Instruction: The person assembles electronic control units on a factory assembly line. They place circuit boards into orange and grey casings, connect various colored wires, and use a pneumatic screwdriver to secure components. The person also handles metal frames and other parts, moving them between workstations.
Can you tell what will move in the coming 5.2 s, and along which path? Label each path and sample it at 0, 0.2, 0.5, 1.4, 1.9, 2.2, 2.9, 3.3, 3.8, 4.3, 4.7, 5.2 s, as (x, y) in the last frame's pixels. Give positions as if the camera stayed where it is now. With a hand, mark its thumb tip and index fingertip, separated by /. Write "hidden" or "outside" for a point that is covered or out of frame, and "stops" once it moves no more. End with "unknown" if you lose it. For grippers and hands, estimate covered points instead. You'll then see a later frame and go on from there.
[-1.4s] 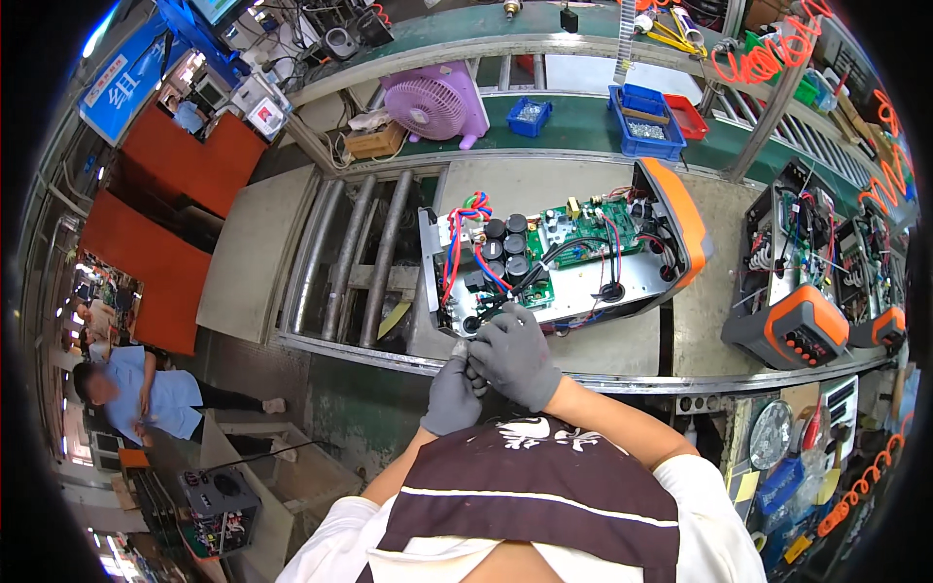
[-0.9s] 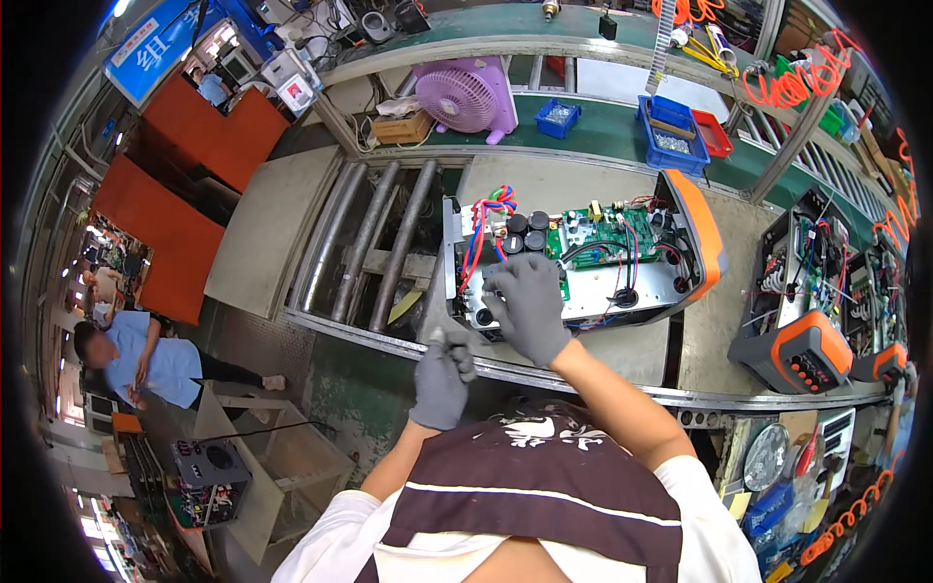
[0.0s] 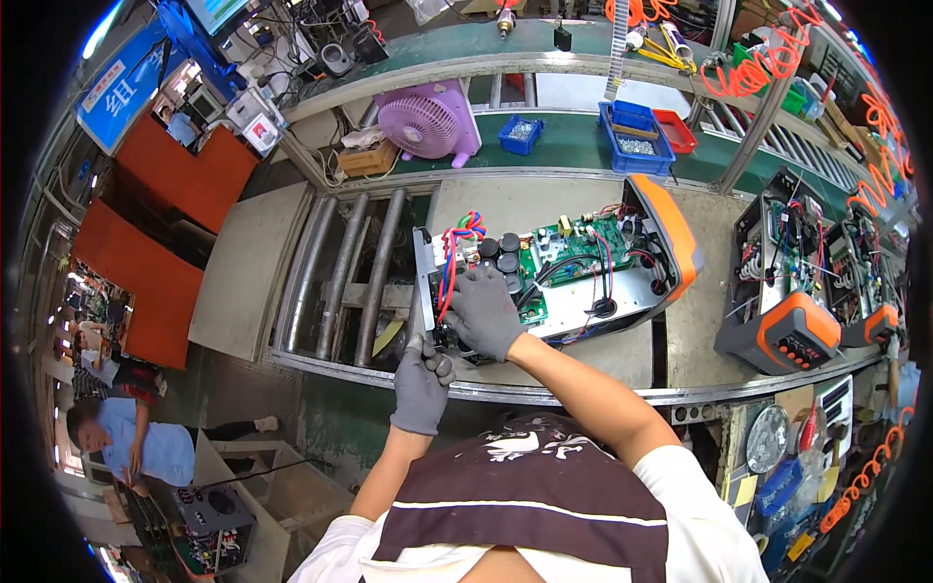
left hand: (415, 335)/(425, 351) (414, 334)/(426, 349) (417, 337)/(431, 351) (429, 348)/(469, 332) (439, 357)/(443, 366) (445, 341)/(432, 363) (446, 338)/(433, 363) (446, 338)/(433, 363) (449, 338)/(434, 362) (447, 337)/(436, 362) (441, 337)/(440, 340) (427, 332)/(425, 324)
right hand: (451, 315)/(454, 302) (447, 313)/(453, 307) (455, 293)/(460, 285) (468, 382)/(464, 376) (452, 300)/(455, 292) (447, 303)/(447, 295) (451, 304)/(453, 301) (448, 304)/(453, 293) (451, 305)/(449, 293) (453, 309)/(456, 297) (450, 306)/(455, 298) (436, 299)/(440, 298)

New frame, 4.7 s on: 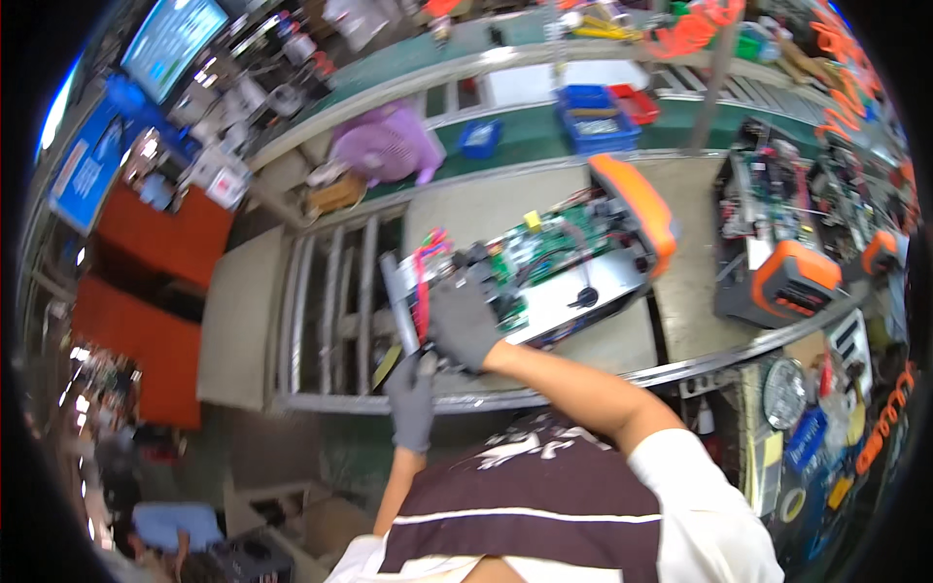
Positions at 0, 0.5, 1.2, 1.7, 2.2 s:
left hand: (430, 357)/(430, 360) (416, 354)/(414, 347) (416, 366)/(414, 352) (437, 359)/(428, 384) (433, 358)/(429, 377)

